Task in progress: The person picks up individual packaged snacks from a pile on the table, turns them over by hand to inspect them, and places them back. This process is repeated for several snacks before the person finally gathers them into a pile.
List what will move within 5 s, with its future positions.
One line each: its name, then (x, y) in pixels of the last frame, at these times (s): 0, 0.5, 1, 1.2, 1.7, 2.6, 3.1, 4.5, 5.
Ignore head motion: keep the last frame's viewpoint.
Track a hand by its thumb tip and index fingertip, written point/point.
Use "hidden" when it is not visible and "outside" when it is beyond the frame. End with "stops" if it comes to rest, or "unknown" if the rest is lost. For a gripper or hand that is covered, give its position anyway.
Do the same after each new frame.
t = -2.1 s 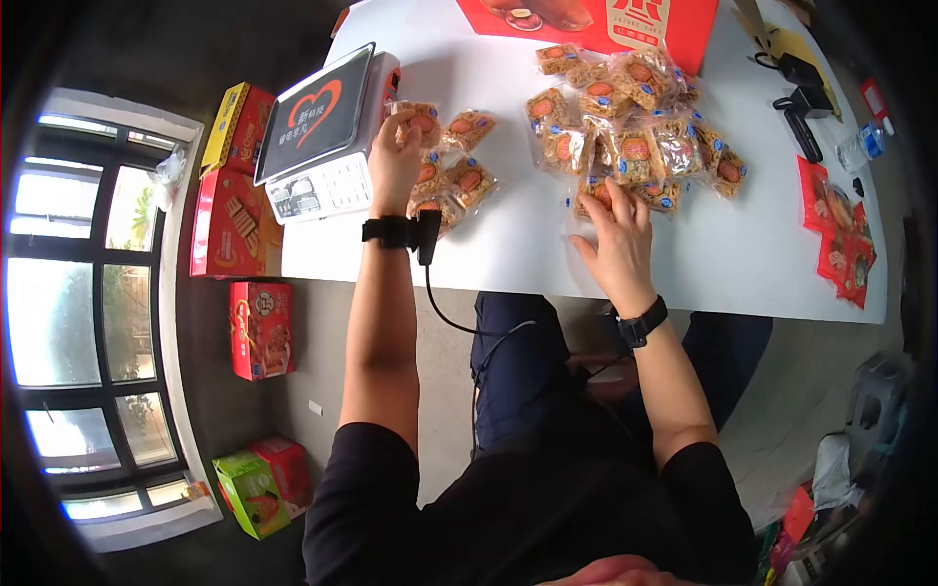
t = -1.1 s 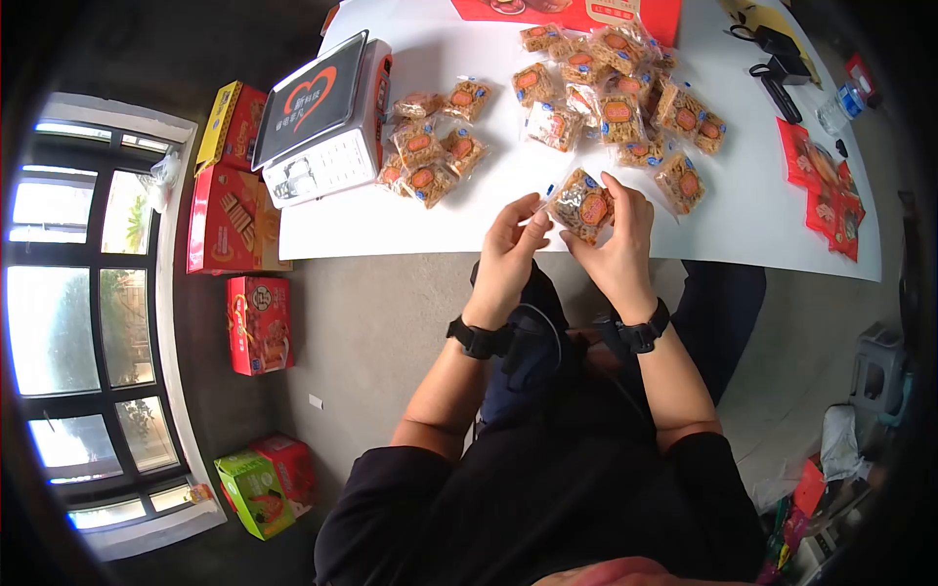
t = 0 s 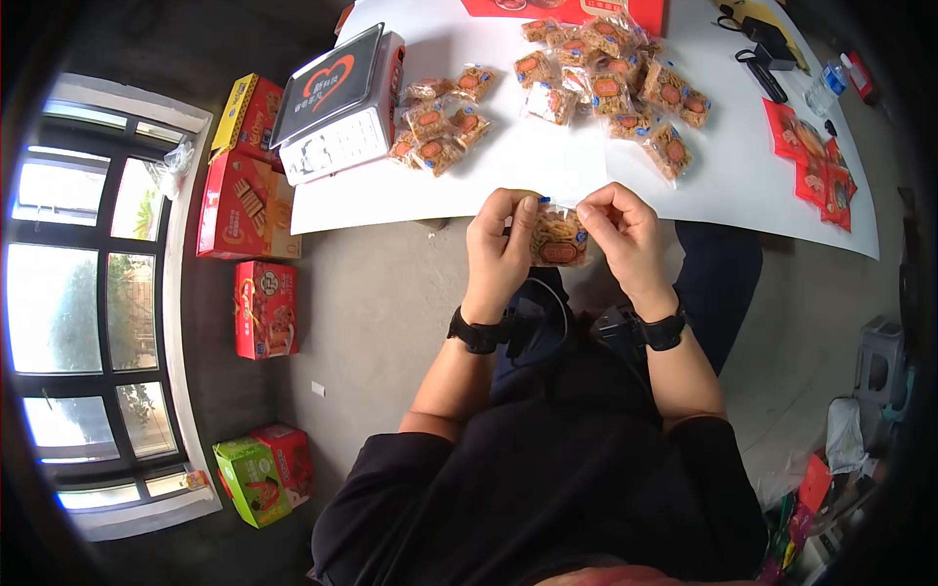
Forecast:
clear-wrapped snack with orange label: (557, 234) (549, 225) (550, 175) (557, 174) (565, 176) (544, 204) (582, 209) (496, 158) (496, 160)
clear-wrapped snack with orange label: (667, 151) (667, 151) (667, 151) (667, 151) (667, 151) (667, 151) (667, 151) (663, 152) (632, 155)
left hand: (529, 200)/(536, 204) (505, 186)/(523, 188) (498, 192)/(506, 189) (508, 195)/(514, 195) (523, 201)/(534, 195) (502, 182)/(526, 165) (546, 209)/(565, 200) (493, 180)/(479, 165) (505, 186)/(487, 165)
right hand: (578, 211)/(580, 212) (616, 181)/(600, 180) (582, 200)/(578, 197) (595, 192)/(589, 192) (611, 189)/(607, 189) (571, 226)/(579, 224) (607, 172)/(607, 178) (654, 169)/(678, 141) (630, 176)/(639, 149)

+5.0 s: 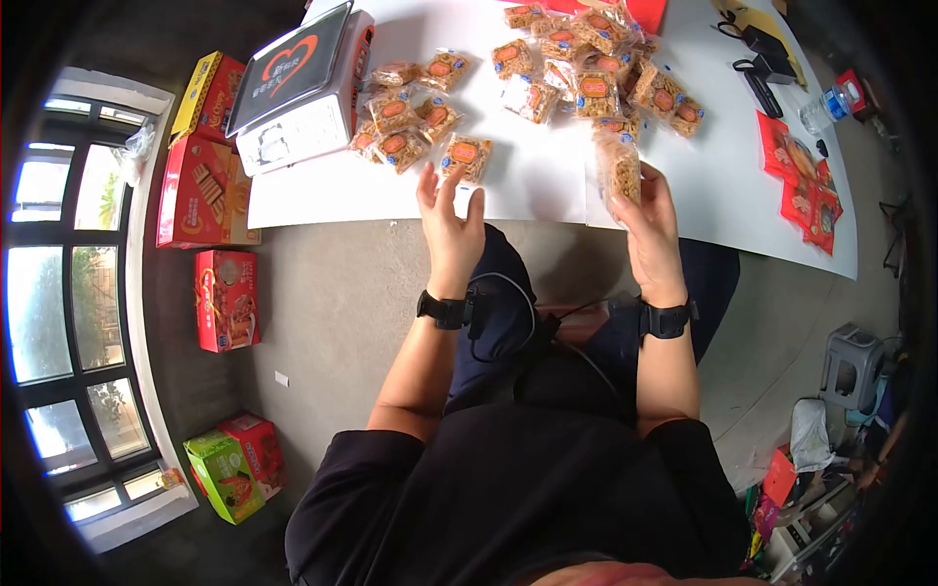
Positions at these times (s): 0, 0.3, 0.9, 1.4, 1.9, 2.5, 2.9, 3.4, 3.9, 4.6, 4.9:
clear-wrapped snack with orange label: (620, 173) (579, 212) (563, 238) (554, 228) (539, 228) (514, 194) (488, 214) (497, 212) (516, 224) (531, 263) (548, 211)
left hand: (474, 192)/(456, 168) (537, 208)/(533, 178) (542, 237)/(535, 200) (519, 227)/(517, 199) (513, 240)/(501, 212) (490, 214)/(499, 193) (460, 192)/(500, 181) (466, 202)/(492, 172) (474, 201)/(500, 189) (502, 212)/(531, 210) (516, 219)/(548, 211)
right hand: (616, 198)/(627, 165) (619, 211)/(572, 191) (612, 227)/(565, 222) (585, 253)/(575, 227) (580, 245)/(583, 239) (552, 223)/(559, 218) (518, 262)/(513, 247) (519, 229)/(529, 178) (538, 237)/(545, 186) (552, 206)/(552, 214) (589, 153)/(590, 172)

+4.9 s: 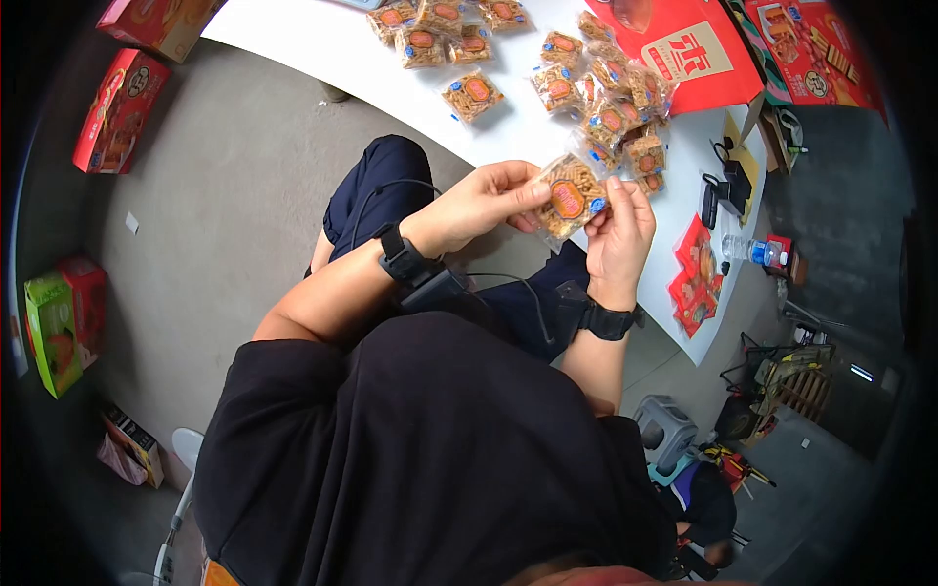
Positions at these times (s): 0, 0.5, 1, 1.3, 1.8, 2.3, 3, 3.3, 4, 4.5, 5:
clear-wrapped snack with orange label: (567, 196) (576, 197) (573, 192) (573, 190) (554, 161) (532, 160) (559, 172) (563, 170) (546, 158) (486, 70) (478, 57)
left hand: (544, 187)/(556, 193) (543, 210)/(557, 211) (537, 201)/(556, 197) (535, 195)/(555, 189) (525, 142)/(548, 135) (508, 112)/(556, 113) (527, 134)/(549, 128) (528, 137)/(554, 133) (537, 171)/(539, 144) (479, 81)/(474, 50) (469, 71)/(462, 48)
right hand: (618, 178)/(608, 190) (628, 177)/(621, 191) (632, 175)/(618, 186) (633, 177)/(616, 183) (565, 194)/(594, 184) (514, 216)/(551, 184) (583, 198)/(581, 169) (596, 196)/(586, 164) (562, 187)/(571, 166) (597, 150)/(624, 138) (585, 126)/(636, 111)

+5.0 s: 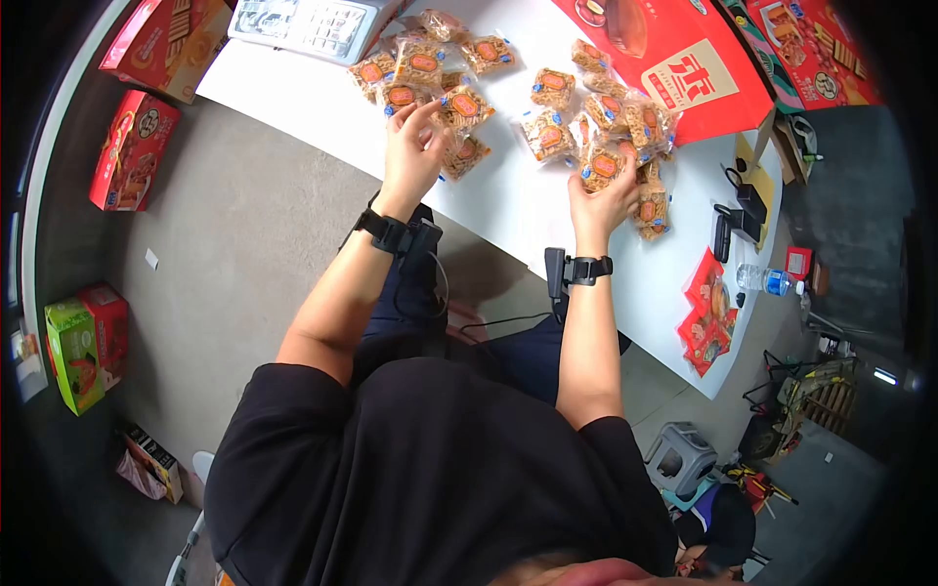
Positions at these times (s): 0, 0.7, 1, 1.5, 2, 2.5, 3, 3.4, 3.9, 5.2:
clear-wrapped snack with orange label: (604, 166) (552, 228) (534, 265) (524, 303) (529, 301) (511, 229) (520, 229) (518, 237) (537, 254) (514, 253)
left hand: (449, 130)/(440, 104) (552, 222)/(553, 185) (538, 240)/(548, 215) (531, 255)/(547, 252) (531, 242)/(553, 246) (481, 180)/(506, 180) (479, 191)/(503, 177) (484, 226)/(505, 179) (494, 222)/(502, 186) (488, 196)/(497, 206)
right hand: (579, 174)/(632, 154) (520, 241)/(596, 206) (555, 264)/(585, 232) (578, 271)/(576, 268) (593, 268)/(584, 272) (586, 255)/(591, 240) (532, 256)/(535, 264) (570, 245)/(566, 245) (590, 243)/(591, 244) (562, 246)/(554, 222)

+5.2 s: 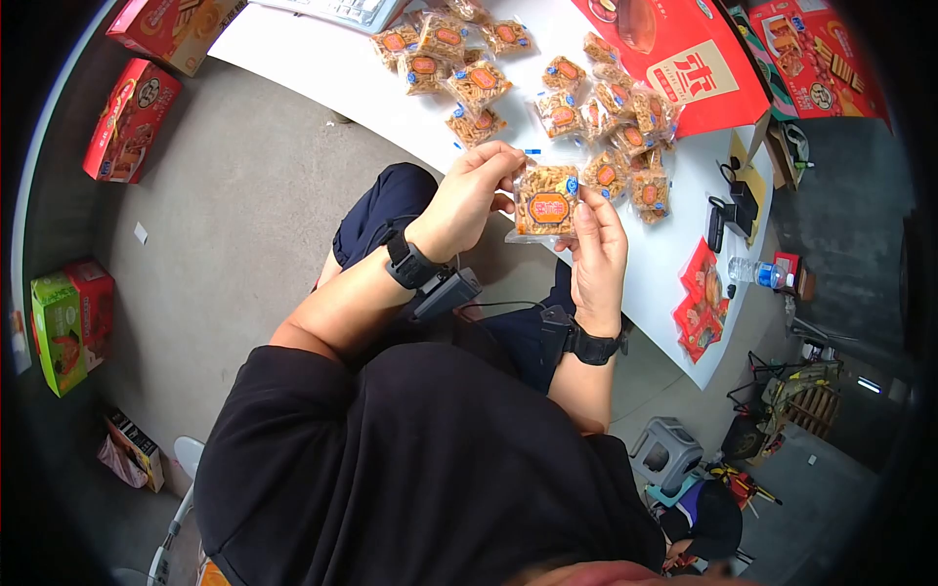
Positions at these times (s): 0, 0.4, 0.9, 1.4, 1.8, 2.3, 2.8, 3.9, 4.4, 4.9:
clear-wrapped snack with orange label: (547, 201) (562, 179) (511, 184) (536, 191) (523, 144) (481, 33) (492, 34) (479, 39) stops
clear-wrapped snack with orange label: (605, 174) (605, 174) (605, 174) (605, 174) (605, 174) (602, 172) (598, 185) (562, 241) (541, 202) (553, 198)
left hand: (516, 155)/(524, 165) (500, 139)/(529, 147) (470, 126)/(542, 129) (517, 147)/(535, 147) (523, 145)/(522, 117) (483, 38)/(473, 5) (499, 41)/(495, 11) (548, 187)/(568, 191) (516, 150)/(523, 157) (516, 158)/(525, 167)
right hand: (585, 205)/(574, 185) (556, 205)/(585, 179) (502, 253)/(568, 197) (520, 216)/(549, 184) (589, 186)/(602, 173) (574, 180)/(613, 157) (579, 195)/(620, 173) (609, 242)/(555, 202) (582, 240)/(554, 225) (582, 234)/(578, 230)

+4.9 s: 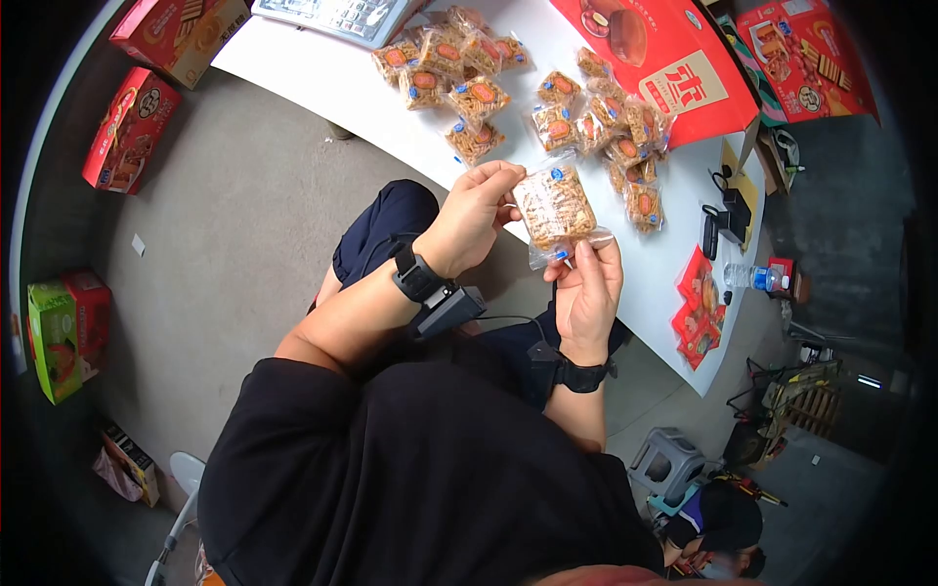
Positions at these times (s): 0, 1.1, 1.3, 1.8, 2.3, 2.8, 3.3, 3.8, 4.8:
clear-wrapped snack with orange label: (554, 207) (545, 200) (548, 201) (547, 201) (545, 190) (538, 201) (563, 198) (569, 197) (509, 133)
left hand: (518, 169)/(527, 177) (519, 167)/(536, 160) (522, 171)/(539, 165) (521, 166)/(536, 165) (514, 165)/(531, 147) (505, 169)/(519, 166) (505, 176)/(522, 184) (518, 185)/(523, 184) (503, 147)/(499, 120)
right hand: (584, 240)/(579, 237) (546, 250)/(567, 229) (554, 249)/(575, 226) (559, 244)/(580, 226) (561, 243)/(587, 222) (557, 251)/(574, 238) (592, 238)/(596, 235) (606, 232)/(604, 229) (625, 201)/(670, 196)

